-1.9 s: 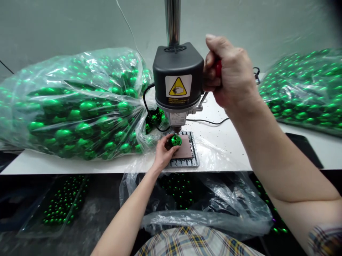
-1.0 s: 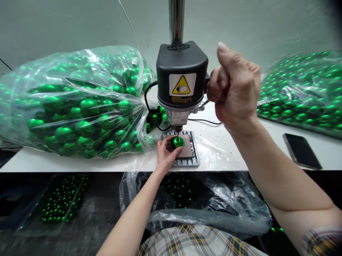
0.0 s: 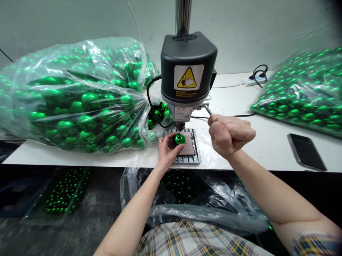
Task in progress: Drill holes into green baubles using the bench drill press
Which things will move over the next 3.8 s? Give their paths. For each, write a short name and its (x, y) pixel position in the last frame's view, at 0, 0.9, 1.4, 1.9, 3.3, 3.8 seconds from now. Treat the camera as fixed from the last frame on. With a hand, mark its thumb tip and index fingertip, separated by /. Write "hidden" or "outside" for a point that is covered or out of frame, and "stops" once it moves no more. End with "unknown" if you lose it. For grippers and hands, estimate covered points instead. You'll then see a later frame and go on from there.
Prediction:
shiny green bauble: (180, 140) (181, 180) hidden hidden hidden hidden
shiny green bauble: hidden hidden hidden (161, 136) (172, 138) (174, 138)
drill press lever with red knob: (212, 103) (213, 95) (214, 93) (214, 95) (214, 92) (214, 92)
left hand: (183, 145)/(176, 135) (177, 151)/(174, 148) unknown

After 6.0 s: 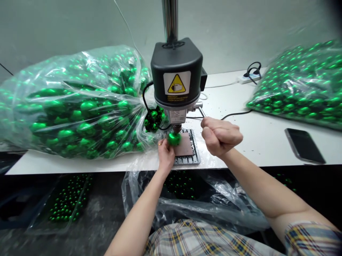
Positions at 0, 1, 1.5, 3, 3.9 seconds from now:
shiny green bauble: (174, 137) (186, 129) (186, 129) (186, 129) (178, 135)
drill press lever with red knob: (204, 116) (211, 94) (218, 92) (214, 99) (211, 98)
left hand: (175, 144)/(176, 140) (179, 52)/(191, 16) (190, 58)/(185, 65) unknown
right hand: (203, 127)/(219, 140) (208, 94)/(224, 119) (210, 90)/(226, 116) (212, 93)/(227, 119) (212, 92)/(221, 122)

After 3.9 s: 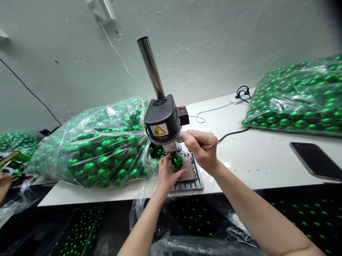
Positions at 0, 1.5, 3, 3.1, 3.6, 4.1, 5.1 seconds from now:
left hand: (186, 169)/(174, 155) (182, 167)/(174, 156) (182, 163)/(180, 162) (184, 165)/(177, 160) (183, 166)/(174, 160) (186, 168)/(175, 160) (178, 168)/(170, 161)

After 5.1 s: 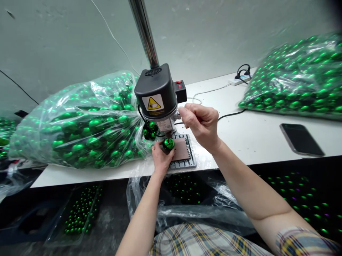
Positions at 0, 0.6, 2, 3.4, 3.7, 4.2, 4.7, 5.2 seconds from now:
shiny green bauble: (168, 145) (168, 136) (181, 129) (199, 169) (200, 170) (202, 171) (201, 170) (199, 170)
drill press lever with red knob: (182, 119) (184, 113) (185, 94) stops
left hand: (171, 149)/(163, 142) (167, 150)/(162, 143) (165, 173)/(163, 169) (196, 170)/(194, 156) stops
right hand: (180, 111)/(193, 130) (190, 108)/(189, 115) (178, 135)/(182, 125) (199, 179)/(202, 170) (200, 181)/(209, 171) (202, 182)/(213, 182) (202, 180)/(211, 180) (199, 180)/(211, 179)

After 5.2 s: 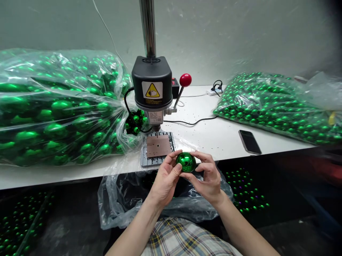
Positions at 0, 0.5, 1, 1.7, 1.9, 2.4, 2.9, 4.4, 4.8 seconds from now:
shiny green bauble: (186, 163) (185, 164) (186, 164) (179, 167) (175, 172) hidden hidden hidden hidden
left hand: (184, 162)/(181, 152) (183, 164)/(181, 153) (180, 162)/(180, 153) (170, 153)/(177, 158) (175, 167)/(175, 164) (129, 135)/(135, 130) (139, 124)/(139, 118) (132, 150)/(130, 144) (133, 152)/(135, 150)
right hand: (183, 173)/(195, 170) (183, 175)/(190, 170) (182, 175)/(194, 174) (177, 178)/(188, 172) (175, 183)/(183, 171) (205, 139)/(206, 134) (207, 89)/(212, 84) (196, 49)/(187, 60) (176, 84)/(167, 82)

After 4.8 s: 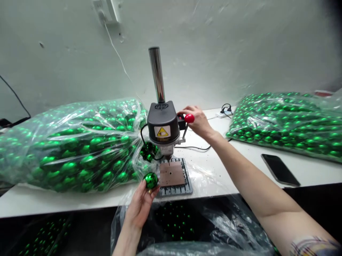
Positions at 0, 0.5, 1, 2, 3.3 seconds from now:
shiny green bauble: (151, 181) (156, 172) (145, 168) (47, 185) hidden
large clear plastic bag of green baubles: (76, 145) (76, 145) (76, 145) (82, 151) (76, 139)
left hand: (148, 180)/(150, 178) (153, 167)/(157, 169) (149, 168)/(141, 162) (51, 180)/(37, 184) (79, 151)/(65, 154)
right hand: (185, 116)/(176, 116) (180, 115)/(179, 118) (183, 116)/(178, 116) (120, 184)/(117, 163) (115, 166)/(119, 149)

